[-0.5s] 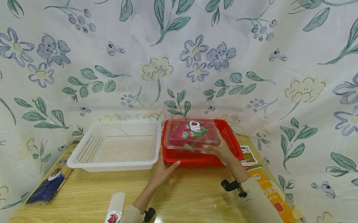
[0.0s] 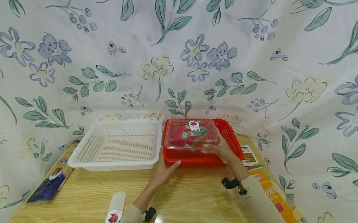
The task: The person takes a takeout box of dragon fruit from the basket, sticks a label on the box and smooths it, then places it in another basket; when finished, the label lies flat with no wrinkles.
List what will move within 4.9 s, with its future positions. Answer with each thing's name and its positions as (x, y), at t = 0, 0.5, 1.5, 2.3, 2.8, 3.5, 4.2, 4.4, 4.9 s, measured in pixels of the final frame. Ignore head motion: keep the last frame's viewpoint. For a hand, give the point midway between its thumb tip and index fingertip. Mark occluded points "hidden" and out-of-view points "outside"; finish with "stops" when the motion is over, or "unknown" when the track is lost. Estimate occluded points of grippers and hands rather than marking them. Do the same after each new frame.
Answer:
clear plastic takeout box of dragon fruit: (192, 134) (192, 135) (193, 136) (193, 137) (192, 138) (193, 140) stops
right hand: (205, 133) (205, 133) (204, 134) (205, 134) (205, 134) (203, 135) (204, 138) stops

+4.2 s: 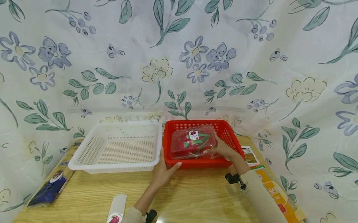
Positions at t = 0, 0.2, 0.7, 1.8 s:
right hand: (205, 139) (204, 140) (203, 141) (203, 147)

